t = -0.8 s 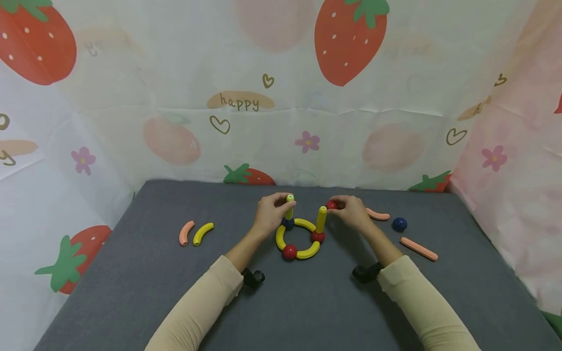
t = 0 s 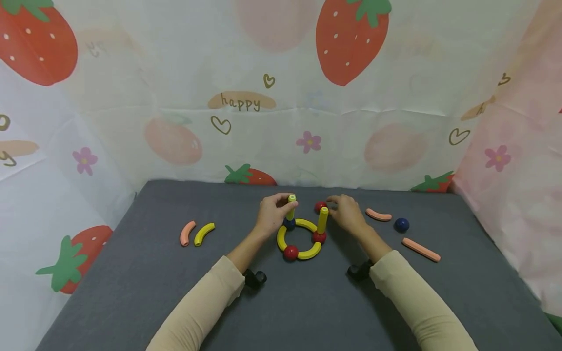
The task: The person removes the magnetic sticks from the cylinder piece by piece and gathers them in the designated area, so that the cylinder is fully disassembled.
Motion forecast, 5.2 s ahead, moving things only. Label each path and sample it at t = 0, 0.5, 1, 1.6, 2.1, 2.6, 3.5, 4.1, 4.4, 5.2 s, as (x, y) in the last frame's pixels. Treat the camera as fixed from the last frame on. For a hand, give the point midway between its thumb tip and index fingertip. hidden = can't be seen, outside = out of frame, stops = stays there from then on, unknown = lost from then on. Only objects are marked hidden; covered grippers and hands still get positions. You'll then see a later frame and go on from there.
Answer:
left hand: (292, 197) (292, 197) (293, 198) (293, 198) (291, 197) (296, 205) (315, 227) (316, 232) stops

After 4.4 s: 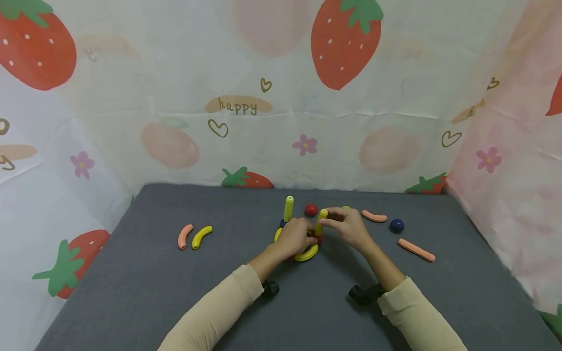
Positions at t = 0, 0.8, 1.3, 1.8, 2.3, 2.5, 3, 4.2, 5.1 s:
straight yellow magnetic stick: (321, 222) (321, 222) (323, 221) (321, 220) (325, 217) (329, 205) (342, 208) (400, 255) (405, 262)
right hand: (314, 214) (315, 215) (317, 213) (314, 212) (320, 206) (325, 198) (334, 200) (378, 249) (379, 249)

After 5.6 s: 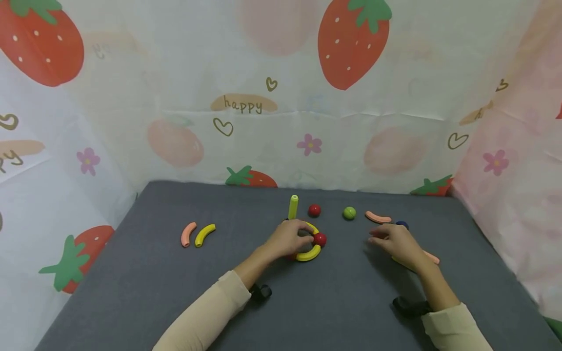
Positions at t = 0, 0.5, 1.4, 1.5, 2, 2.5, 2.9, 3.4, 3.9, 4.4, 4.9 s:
straight lime green magnetic stick: (292, 208) (292, 208) (293, 208) (293, 208) (294, 210) (301, 192) (324, 208) (353, 224) (384, 247) (398, 272) (402, 278)
left hand: (308, 232) (283, 218) (291, 218) stops
right hand: (359, 232) (324, 210) (288, 204) (287, 204) (286, 206) (294, 190) (314, 203) (341, 217) (365, 240) (379, 269) (378, 264)

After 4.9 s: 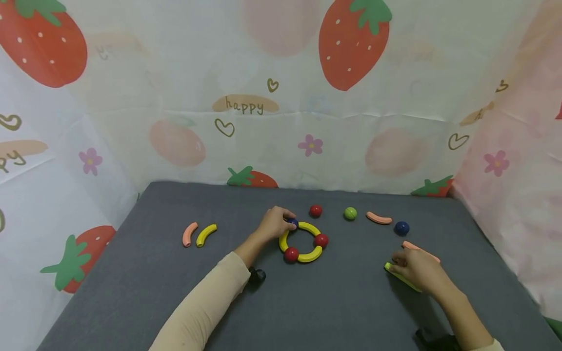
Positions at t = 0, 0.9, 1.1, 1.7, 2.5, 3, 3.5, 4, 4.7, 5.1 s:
red magnetic ball: (291, 254) (291, 254) (291, 254) hidden hidden (281, 237) stops
red magnetic ball: (321, 241) (321, 241) (321, 241) (321, 245) (313, 252) stops
dark blue magnetic ball: (293, 223) (293, 223) (293, 223) (294, 227) (306, 224) (309, 225) stops
curved yellow magnetic stick: (311, 256) (311, 256) (311, 256) (310, 260) (299, 258) (297, 257) (296, 260) (290, 260) (287, 257) (287, 257)
curved yellow magnetic stick: (283, 241) (283, 241) (283, 241) (285, 232) (290, 226) (292, 225) stops
left hand: (293, 219) (292, 218) (291, 219) (300, 254) (296, 252) (295, 255) (292, 252) (294, 250) (285, 226) (285, 231)
right hand: (379, 264) (324, 238) (315, 238) (313, 243) (306, 250) stops

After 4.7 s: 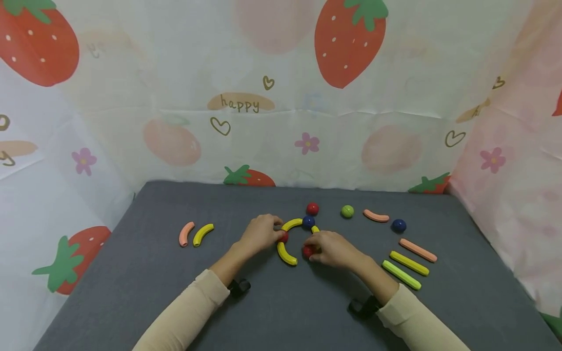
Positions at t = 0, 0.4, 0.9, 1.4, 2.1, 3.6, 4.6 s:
red magnetic ball: (308, 252) (308, 252) (308, 253) (308, 256) (305, 265) stops
curved yellow magnetic stick: (284, 255) (284, 255) (284, 256) (283, 257) (277, 257) (273, 251) (228, 234)
curved yellow magnetic stick: (292, 223) (292, 223) (294, 223) (297, 225) (301, 230) stops
curved yellow magnetic stick: (316, 230) (316, 230) (317, 231) (319, 235) (319, 260) stops
left hand: (282, 225) (283, 230) (284, 230) (286, 230) (288, 233) (275, 242) (234, 227)
right hand: (301, 248) (301, 248) (302, 249) (301, 252) (300, 243) (284, 234) (285, 233)

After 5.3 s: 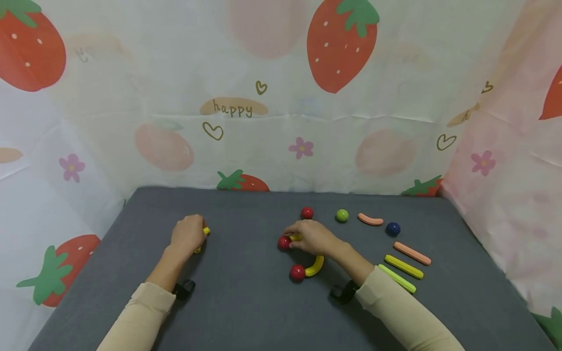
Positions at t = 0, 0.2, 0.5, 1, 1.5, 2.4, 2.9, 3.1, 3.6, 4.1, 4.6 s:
red magnetic ball: (284, 243) (284, 243) (284, 243) (284, 243) (284, 240) (279, 242) (282, 241) (283, 242) (284, 241) (282, 241) (280, 217)
left hand: (207, 230) (207, 229) (219, 225) (269, 233) (286, 238) (281, 240) (284, 242) (286, 243) (286, 244) (284, 242) (282, 214)
right hand: (283, 236) (289, 234) (299, 232) (304, 238) (301, 239) (301, 241) (300, 243) (300, 242) (294, 240) stops

